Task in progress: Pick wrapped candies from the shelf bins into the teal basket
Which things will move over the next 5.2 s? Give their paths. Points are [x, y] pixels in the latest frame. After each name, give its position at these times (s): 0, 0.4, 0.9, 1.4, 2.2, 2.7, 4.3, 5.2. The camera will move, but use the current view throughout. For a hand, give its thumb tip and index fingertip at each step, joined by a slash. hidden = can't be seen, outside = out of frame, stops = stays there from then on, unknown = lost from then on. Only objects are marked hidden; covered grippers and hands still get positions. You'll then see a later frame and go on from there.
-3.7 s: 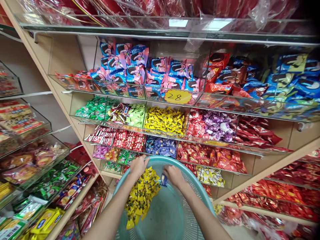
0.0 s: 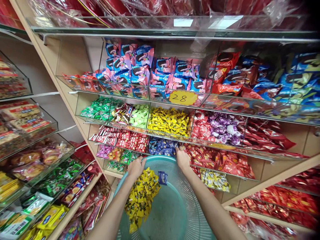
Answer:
blue wrapped candy: hidden hidden hidden hidden hidden hidden [171, 173] [168, 180]
right hand: [179, 152]/[176, 151] [178, 149]/[174, 146] [173, 178]/[170, 176] [173, 170]/[171, 170] [169, 155]/[172, 155] [169, 155]/[172, 158] [172, 166]/[174, 169] [166, 170]/[170, 175]

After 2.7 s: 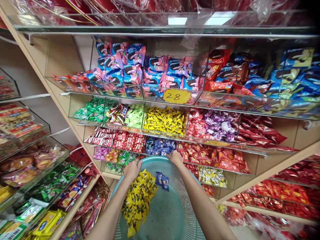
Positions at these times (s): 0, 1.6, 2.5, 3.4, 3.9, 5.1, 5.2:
teal plastic basket: [159, 207] [161, 204] [161, 204] [160, 202] [160, 200] stops
blue wrapped candy: hidden [168, 172] [166, 179] hidden hidden hidden hidden
right hand: [166, 154]/[169, 157] [169, 165]/[171, 169] [164, 169]/[167, 174] [163, 148]/[162, 151] [166, 166]/[165, 169] [172, 148]/[172, 149] [172, 148]/[172, 149]

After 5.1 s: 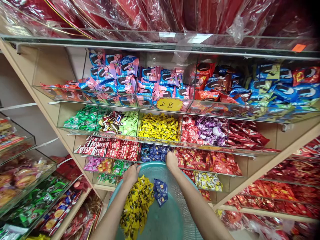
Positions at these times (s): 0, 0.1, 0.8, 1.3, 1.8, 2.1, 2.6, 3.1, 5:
blue wrapped candy: hidden hidden hidden hidden [161, 167] [162, 177] hidden hidden hidden
right hand: [168, 155]/[167, 156] [168, 155]/[167, 156] [166, 154]/[167, 156] [169, 150]/[167, 151] [168, 167]/[169, 170] [168, 175]/[168, 178] [166, 154]/[167, 162] [167, 153]/[165, 157] [159, 149]/[161, 152]

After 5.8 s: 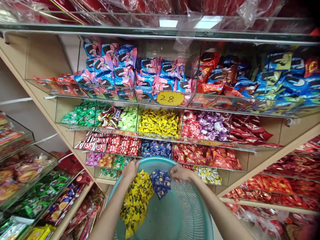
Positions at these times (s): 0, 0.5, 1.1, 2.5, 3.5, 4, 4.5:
teal plastic basket: [159, 207] [159, 207] [156, 204] [159, 206] [148, 205] [141, 205] [142, 205]
blue wrapped candy: [169, 178] [171, 183] [160, 185] stops
left hand: [139, 161]/[137, 163] [139, 162]/[137, 164] [139, 161]/[137, 163] [139, 161]/[137, 163] [129, 163]/[127, 164] [126, 163]/[125, 163] [132, 158]/[128, 164]
right hand: [172, 177]/[174, 180] [171, 172]/[172, 174] [154, 147]/[156, 146] [170, 173]/[170, 173] [176, 175]/[176, 171] [170, 176]/[171, 171] [167, 175]/[167, 170]

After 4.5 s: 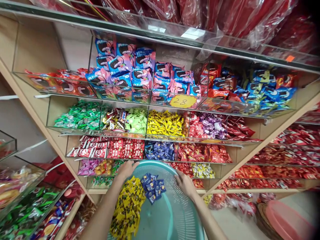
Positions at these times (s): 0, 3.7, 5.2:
right hand: [175, 174]/[173, 169] [200, 200]/[203, 190] [168, 177]/[168, 180]

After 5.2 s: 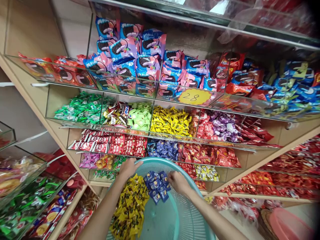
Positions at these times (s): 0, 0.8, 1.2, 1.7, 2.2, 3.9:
blue wrapped candy: hidden hidden [167, 147] [168, 155] [151, 170] hidden
right hand: [170, 178]/[169, 181] [169, 166]/[171, 170] [167, 152]/[166, 153] [170, 154]/[170, 156] [153, 166]/[156, 167] [161, 166]/[164, 169]

